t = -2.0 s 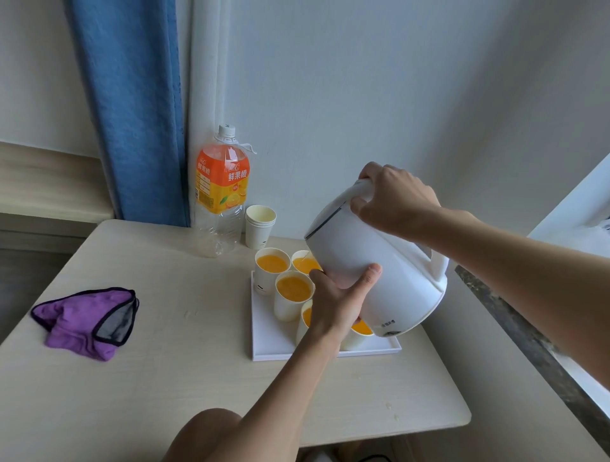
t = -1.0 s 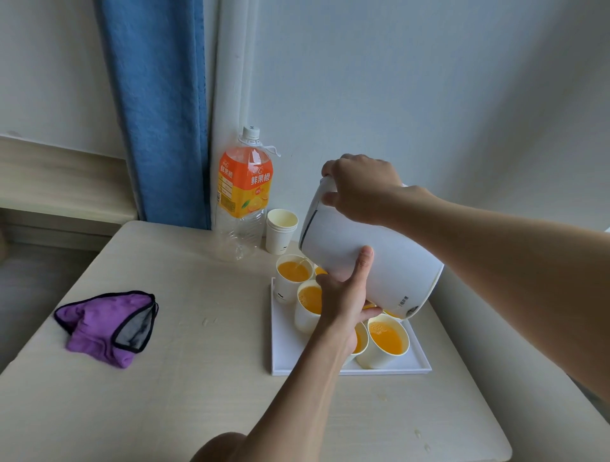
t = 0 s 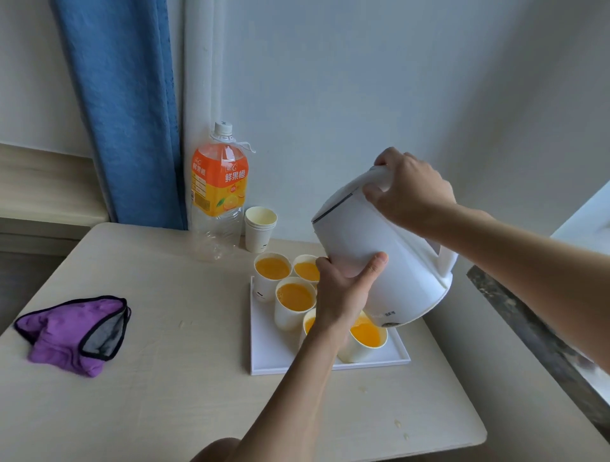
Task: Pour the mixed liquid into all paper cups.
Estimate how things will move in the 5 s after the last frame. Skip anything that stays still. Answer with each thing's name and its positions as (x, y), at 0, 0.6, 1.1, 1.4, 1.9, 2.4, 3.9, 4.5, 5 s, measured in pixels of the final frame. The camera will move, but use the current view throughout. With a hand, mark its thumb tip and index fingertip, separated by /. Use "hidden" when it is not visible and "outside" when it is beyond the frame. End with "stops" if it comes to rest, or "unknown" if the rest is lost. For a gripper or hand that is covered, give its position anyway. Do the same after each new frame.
white electric kettle: (383, 250) (432, 266) (422, 253) (425, 254) (440, 270) (459, 293) (454, 288) (451, 273) (445, 261)
left hand: (389, 253)/(347, 259) (425, 265)/(400, 271) (424, 257)/(400, 263) (427, 260)/(406, 262) (435, 273)/(407, 273) (462, 296)/(426, 290) (462, 297)/(431, 292) (451, 275)/(421, 275) (454, 266)/(428, 271)
right hand: (369, 181)/(375, 162) (394, 198)/(399, 187) (377, 197)/(378, 187) (379, 199)/(378, 186) (426, 203)/(432, 184) (417, 226)/(418, 208) (402, 232)/(400, 213) (422, 217)/(423, 202) (407, 213)/(402, 205)

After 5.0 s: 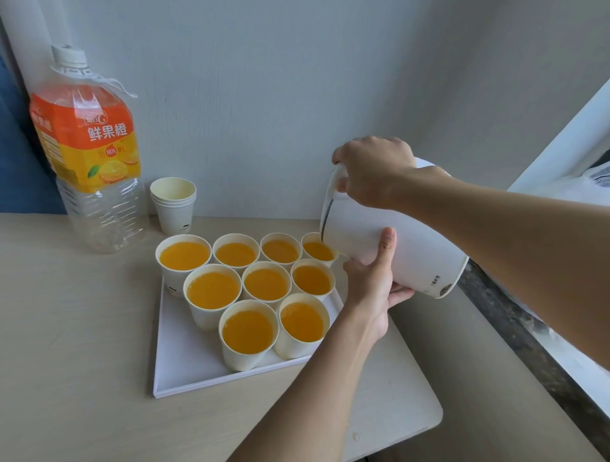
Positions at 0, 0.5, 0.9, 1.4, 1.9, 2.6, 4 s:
white electric kettle: (394, 229) (387, 219) (383, 215) (389, 226) (363, 279) (319, 278) outside
left hand: (402, 234)/(376, 241) (393, 228)/(372, 235) (389, 227)/(371, 234) (401, 234)/(368, 238) (371, 294)/(325, 285) (310, 297)/(323, 303) outside
right hand: (347, 172)/(342, 162) (336, 168)/(327, 155) (331, 169)/(320, 156) (340, 169)/(332, 151) (314, 199)/(307, 165) (213, 236)/(211, 222) outside

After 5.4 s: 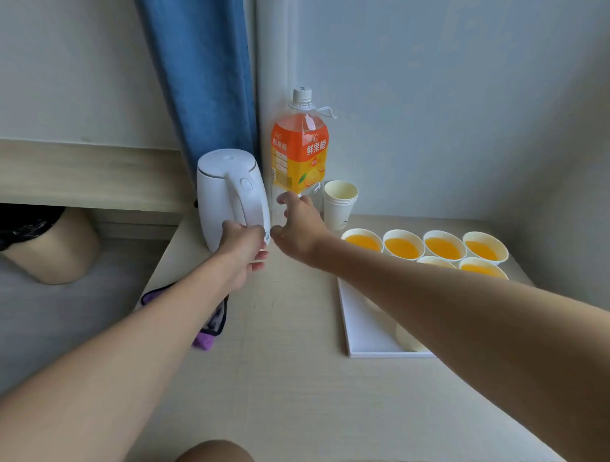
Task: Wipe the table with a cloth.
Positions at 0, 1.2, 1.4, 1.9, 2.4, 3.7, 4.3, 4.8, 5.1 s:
purple cloth with black trim: (202, 319) (201, 300) (259, 298) (278, 270) (282, 277) (382, 416) (573, 395) (547, 317) (520, 279)
left hand: (256, 237)/(257, 232) (221, 319)/(205, 299) (236, 311)/(242, 279) (272, 326)/(237, 296) (272, 324)/(244, 295) (333, 400)/(321, 361) (502, 447)/(477, 391) (501, 443)/(498, 380) (492, 436)/(502, 369)
right hand: (274, 229)/(279, 200) (334, 291)/(320, 284) (293, 303)/(288, 293) (290, 291)/(291, 266) (273, 297)/(276, 276) (371, 436)/(352, 390) (551, 407)/(541, 365) (528, 320)/(522, 295) (501, 282)/(496, 262)

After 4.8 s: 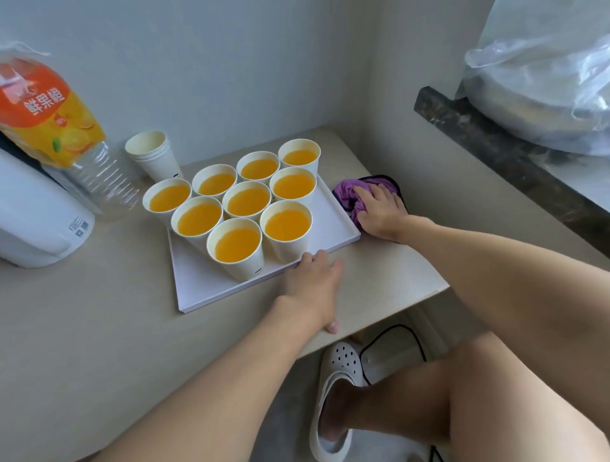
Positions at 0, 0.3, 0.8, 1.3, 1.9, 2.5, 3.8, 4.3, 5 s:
purple cloth with black trim: (365, 200) (345, 174) (370, 209) (332, 283) (135, 330) (136, 245) (114, 263) (92, 275) (54, 311)
left hand: (333, 326)/(331, 274) (329, 323)/(334, 262) (337, 327)/(327, 278) (194, 356)/(198, 332) (82, 357)/(86, 336) (73, 339)/(80, 310) (82, 353)/(47, 329) (16, 344)/(21, 319) (9, 328)/(22, 324)
right hand: (361, 208)/(358, 186) (340, 181)/(337, 163) (370, 226)/(367, 198) (313, 315)/(314, 268) (119, 376)/(113, 326) (115, 273)/(119, 238) (95, 295)/(92, 257) (73, 306)/(68, 266) (48, 347)/(34, 309)

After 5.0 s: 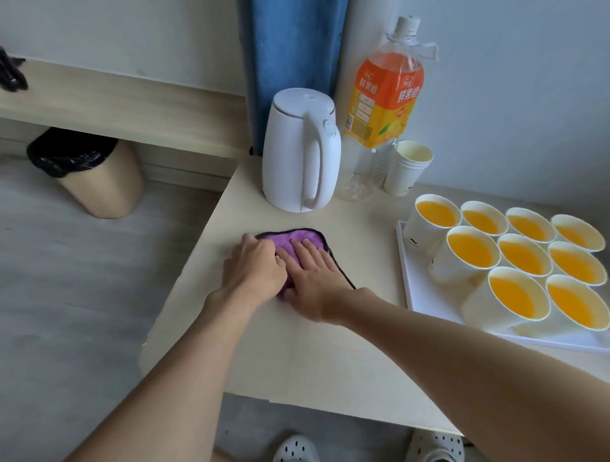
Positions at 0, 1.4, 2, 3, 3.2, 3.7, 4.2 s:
purple cloth with black trim: (295, 255) (274, 259) stops
white tray with cups of juice: (503, 284) (496, 282) (512, 281) (517, 259) (518, 256) (528, 243) (528, 234)
left hand: (273, 252)/(271, 252) (413, 285)/(426, 262) (449, 328)/(429, 282) (469, 292)/(445, 266) (471, 289)/(447, 265) (473, 274)/(453, 252) (473, 261)/(453, 243)
right hand: (285, 283)/(281, 244) outside/(602, 334) (589, 349)/(595, 317) (591, 316)/(594, 305) (593, 314)/(596, 303) (604, 303)/(594, 296) (596, 290)/(583, 285)

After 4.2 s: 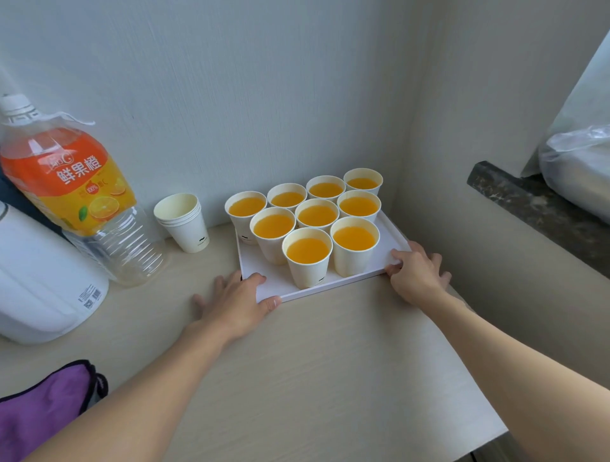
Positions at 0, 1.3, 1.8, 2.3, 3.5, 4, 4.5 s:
purple cloth with black trim: (43, 405) (43, 405) (43, 405) (43, 405) (372, 300) (387, 246) (376, 295)
white tray with cups of juice: (316, 240) (307, 229) stops
left hand: (278, 293)/(264, 277) (271, 279)/(256, 263) (272, 278)/(257, 264) (217, 302)/(226, 285) (282, 295)/(243, 260) (272, 289)/(243, 270) (274, 292)/(240, 266)
right hand: (393, 264)/(387, 262) (382, 249)/(374, 248) (382, 247)/(377, 236) (360, 274)/(358, 256) (365, 287)/(371, 279) (370, 233)/(369, 231) (360, 281)/(360, 281)

